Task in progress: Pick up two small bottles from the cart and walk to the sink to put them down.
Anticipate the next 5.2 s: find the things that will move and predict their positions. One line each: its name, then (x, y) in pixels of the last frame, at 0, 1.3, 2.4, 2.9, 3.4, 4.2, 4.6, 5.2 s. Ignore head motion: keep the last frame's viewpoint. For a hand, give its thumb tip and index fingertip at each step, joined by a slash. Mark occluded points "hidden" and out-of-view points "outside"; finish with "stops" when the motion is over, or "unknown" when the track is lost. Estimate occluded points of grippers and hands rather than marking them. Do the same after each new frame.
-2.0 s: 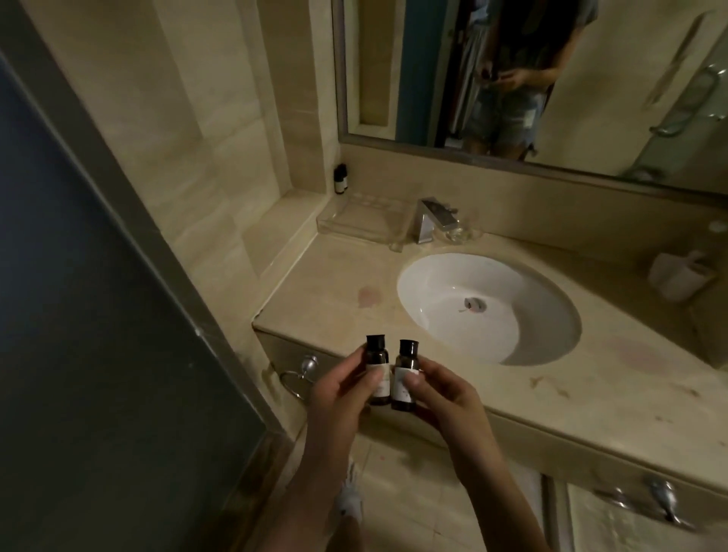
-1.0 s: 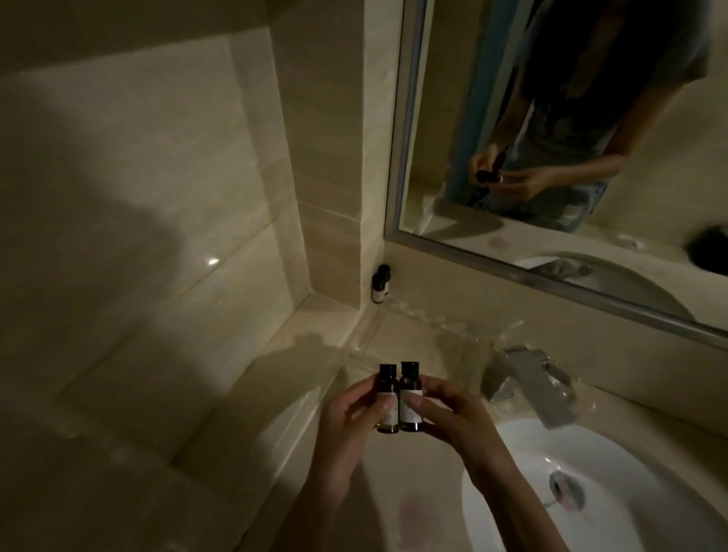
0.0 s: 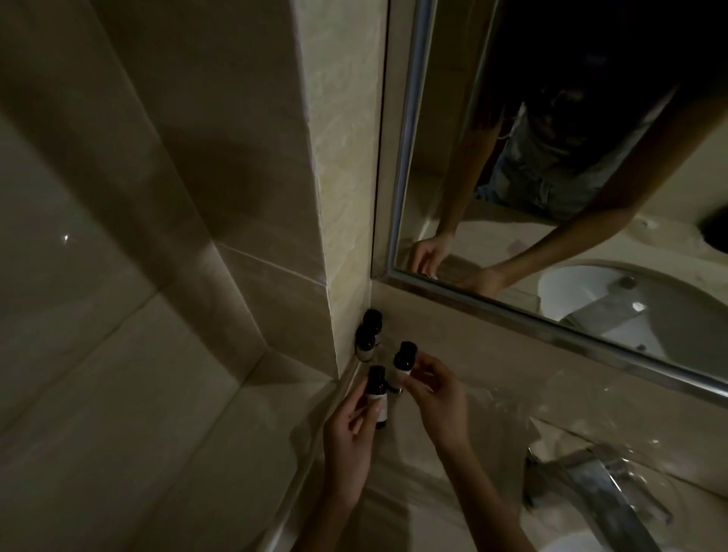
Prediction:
small dark bottle with white label: (377, 396) (378, 396) (384, 348) (379, 353) (379, 353) (379, 353) (379, 353) hidden
small dark bottle with white label: (402, 366) (390, 332) (390, 332) (390, 332) (390, 332) (390, 332) hidden hidden
left hand: (380, 404)/(370, 375) (379, 403)/(372, 377) (370, 401)/(375, 374) (379, 410)/(381, 385) outside/(411, 546) outside unknown
right hand: (397, 374)/(404, 356) (405, 380)/(397, 377) (383, 364)/(392, 355) (392, 380)/(402, 359) outside/(478, 539) outside unknown

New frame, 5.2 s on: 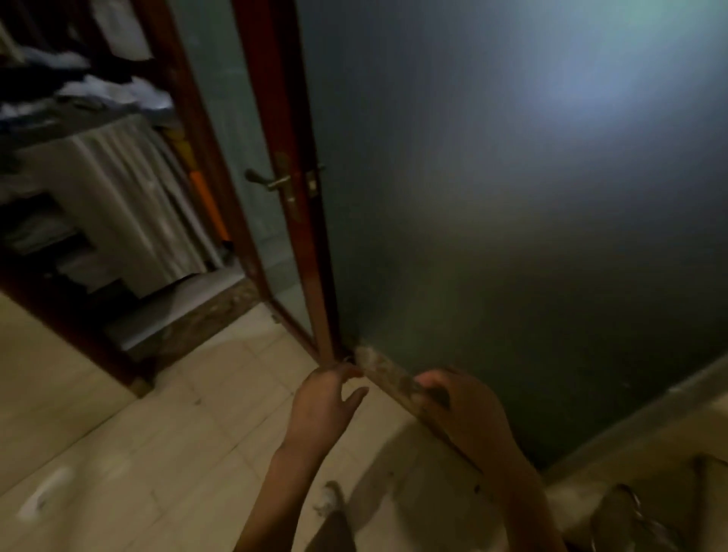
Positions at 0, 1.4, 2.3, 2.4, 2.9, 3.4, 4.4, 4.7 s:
left hand: (369, 383)/(366, 368) (10, 311)/(11, 305) (53, 187)/(55, 185) (56, 181)/(57, 179) (14, 137)/(12, 135) outside outside outside
right hand: (412, 386)/(412, 374) (52, 291)/(55, 287) (67, 175)/(69, 172) (68, 171)/(70, 169) (26, 131)/(24, 129) (1, 134)/outside outside outside

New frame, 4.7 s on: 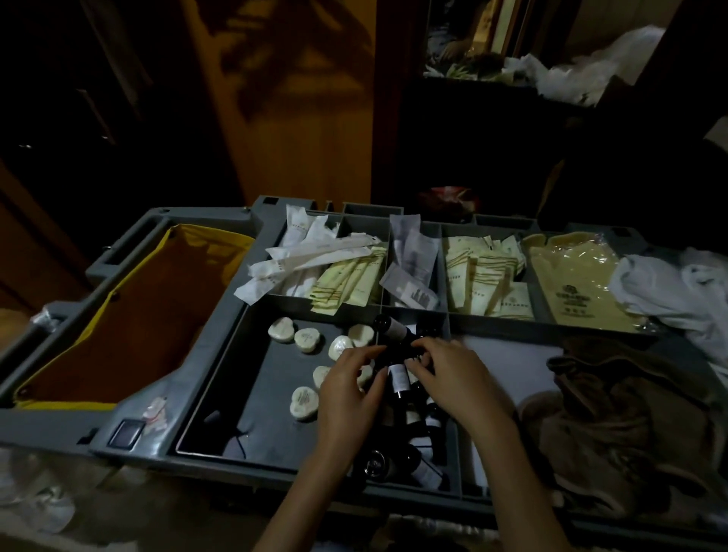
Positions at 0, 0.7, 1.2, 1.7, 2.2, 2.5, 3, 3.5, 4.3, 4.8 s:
small dark bottle with cream label: (415, 369) (410, 365) (431, 330) (409, 343) (402, 350) (394, 349) (358, 344) (358, 339) (360, 341) (366, 341)
small dark bottle with white label: (394, 329) (394, 329) (394, 329) (394, 329) (394, 329) (394, 329) (394, 329) (394, 329) (406, 315) (418, 315)
left hand: (387, 367)/(389, 347) (383, 366)/(389, 349) (403, 365)/(393, 336) (411, 376)/(395, 329) (402, 362)/(409, 353) (400, 363)/(399, 354) (362, 351)/(366, 345) (363, 346)/(364, 340) stops
right hand: (409, 353)/(411, 339) (402, 374)/(404, 340) (429, 347)/(428, 320) (419, 349)/(401, 327) (414, 362)/(401, 334) (410, 362)/(401, 330) (401, 368)/(393, 342) (406, 309)/(393, 306) (402, 324)/(407, 319) (410, 330)/(413, 308)

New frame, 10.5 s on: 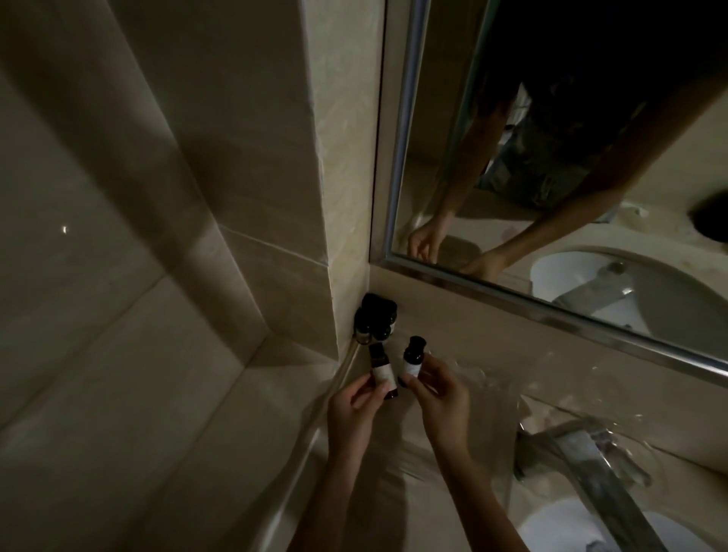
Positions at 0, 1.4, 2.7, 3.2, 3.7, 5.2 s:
small dark bottle with cream label: (383, 371) (389, 373) (397, 339) stops
small dark bottle with white label: (412, 362) (405, 323) stops
left hand: (389, 384)/(384, 373) (393, 394)/(388, 375) (393, 400)/(386, 373) (398, 416)/(393, 393) (397, 540)/(394, 518) outside
right hand: (405, 376)/(412, 355) (395, 378)/(390, 374) (389, 345)/(408, 338) (404, 379)/(416, 370) (455, 516)/(454, 506) unknown

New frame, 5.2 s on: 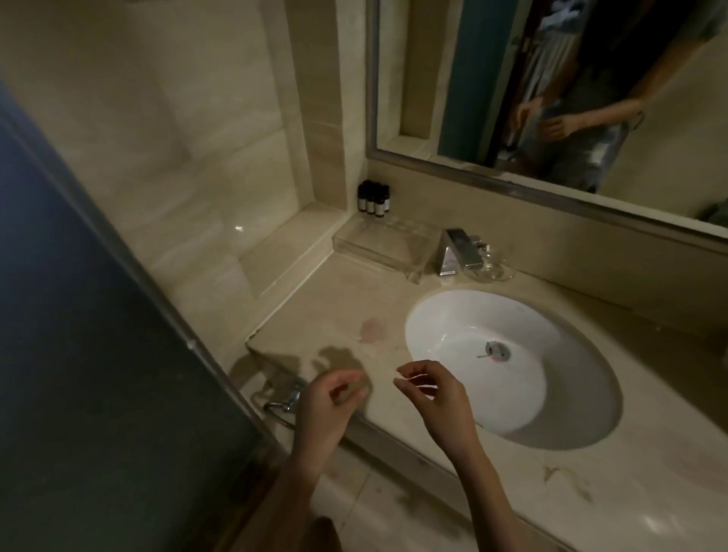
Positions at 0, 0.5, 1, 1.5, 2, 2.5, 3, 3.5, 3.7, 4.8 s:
left hand: (367, 389)/(361, 370) (160, 530)/(148, 515) outside unknown
right hand: (397, 380)/(401, 378) (189, 485)/(185, 485) outside unknown

